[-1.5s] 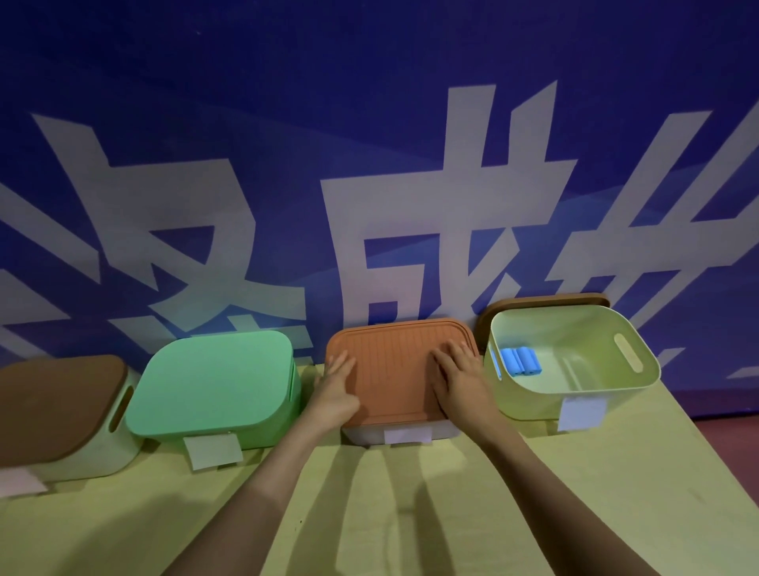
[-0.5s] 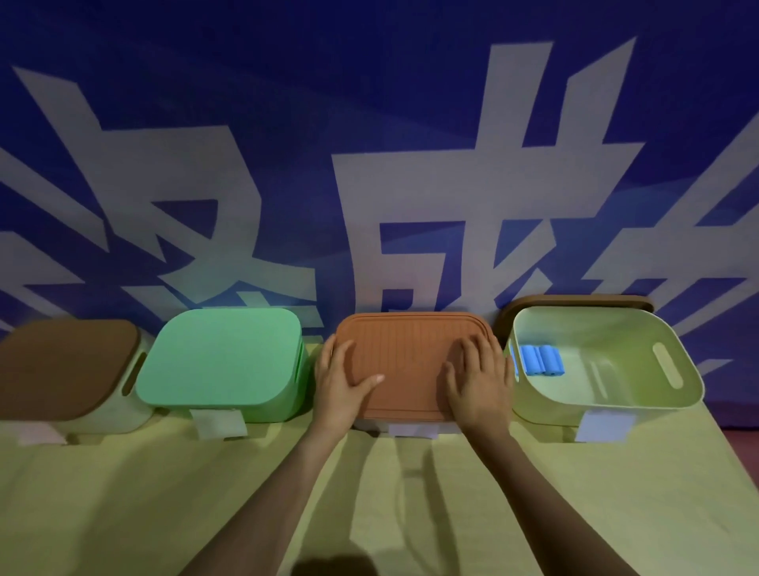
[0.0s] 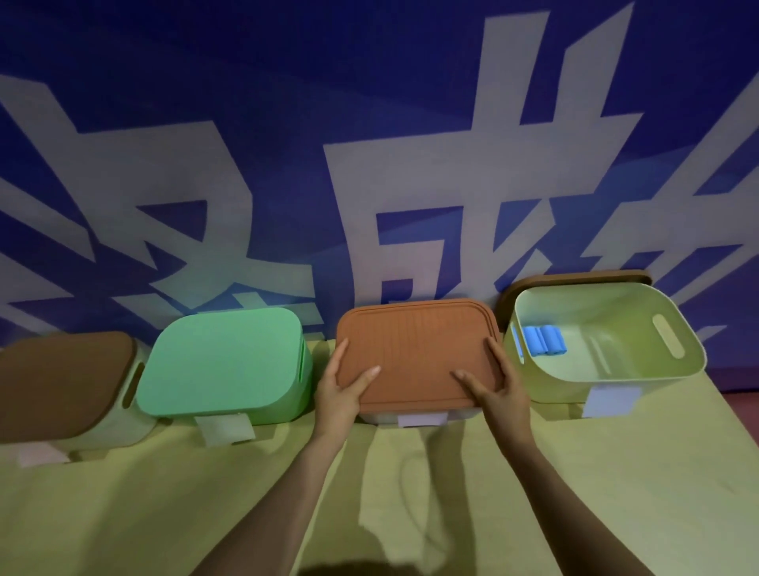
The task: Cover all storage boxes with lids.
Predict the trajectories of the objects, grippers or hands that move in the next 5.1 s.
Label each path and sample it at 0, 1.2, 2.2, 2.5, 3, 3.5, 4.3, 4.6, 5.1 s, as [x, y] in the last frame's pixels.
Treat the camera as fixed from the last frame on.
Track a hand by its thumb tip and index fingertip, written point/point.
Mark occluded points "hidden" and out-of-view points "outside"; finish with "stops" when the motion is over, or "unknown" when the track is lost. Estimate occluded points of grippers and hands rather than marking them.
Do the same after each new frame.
smooth brown lid: [574, 279] [574, 279] [574, 279] [574, 279] [589, 280] [585, 276] [635, 299] [615, 330] [613, 336]
left hand: [378, 368]/[348, 336] [433, 408]/[433, 361] [449, 353]/[434, 350] [534, 288]/[523, 299] [533, 278]/[493, 292] [528, 268]/[505, 294] [551, 290]/[541, 302] [559, 352]/[520, 327] [564, 369]/[526, 339]
right hand: [457, 373]/[485, 338] [480, 409]/[456, 364] [509, 370]/[488, 358] [617, 296]/[596, 281] [654, 272]/[651, 287] [668, 255]/[644, 278] [741, 277]/[718, 294] [694, 339]/[704, 324] [697, 349]/[707, 334]

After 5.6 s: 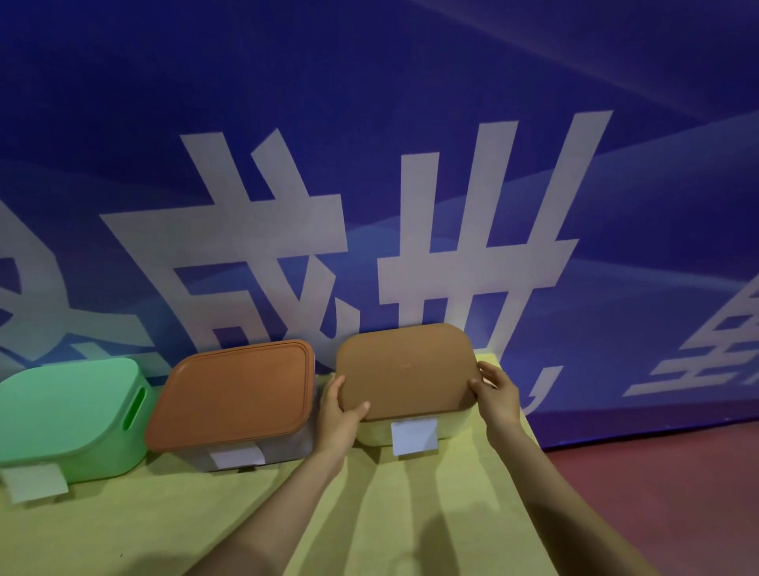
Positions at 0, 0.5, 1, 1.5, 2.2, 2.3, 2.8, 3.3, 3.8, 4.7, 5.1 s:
left hand: [367, 402]/[345, 375] [394, 388]/[381, 360] [363, 375]/[365, 358] [260, 375]/[255, 361] [256, 380]/[251, 357] [260, 380]/[252, 360] [183, 411]/[163, 401] [164, 430]/[155, 411] [161, 429]/[153, 410] [209, 394]/[198, 393] [257, 394]/[231, 363]
right hand: [475, 380]/[480, 363] [442, 361]/[459, 339] [432, 349]/[434, 339] [304, 349]/[317, 347] [312, 349]/[312, 354] [314, 347]/[312, 353] [291, 367]/[316, 355] [306, 364]/[314, 352] [310, 372]/[312, 373] [299, 358]/[316, 358] [306, 335]/[307, 353]

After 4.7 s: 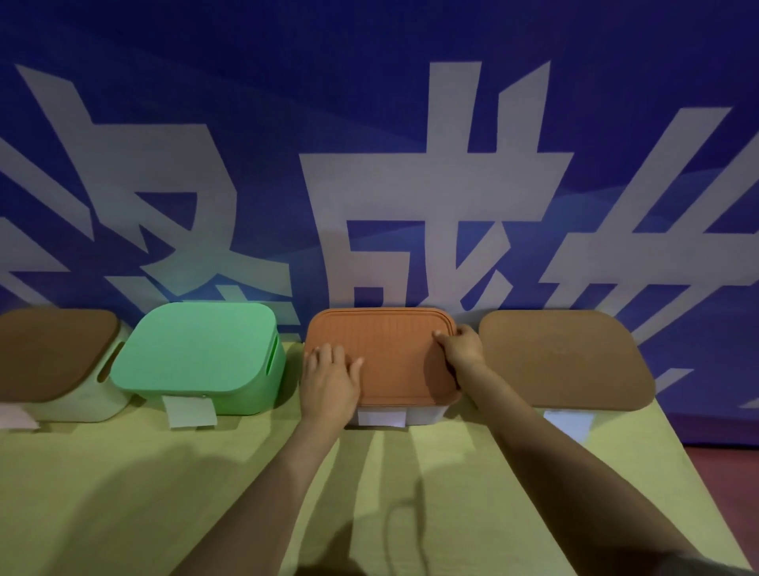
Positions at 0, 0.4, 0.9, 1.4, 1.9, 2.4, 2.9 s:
left hand: [358, 355]/[341, 351] [406, 361]/[370, 324] [407, 360]/[373, 328] [409, 351]/[380, 317] [406, 350]/[383, 313] [387, 354]/[376, 317] [371, 348]/[371, 332]
right hand: [438, 328]/[448, 329] [442, 304]/[435, 322] [440, 307]/[439, 322] [419, 309]/[434, 321] [429, 315]/[437, 317] [400, 338]/[425, 313] [407, 334]/[417, 317]

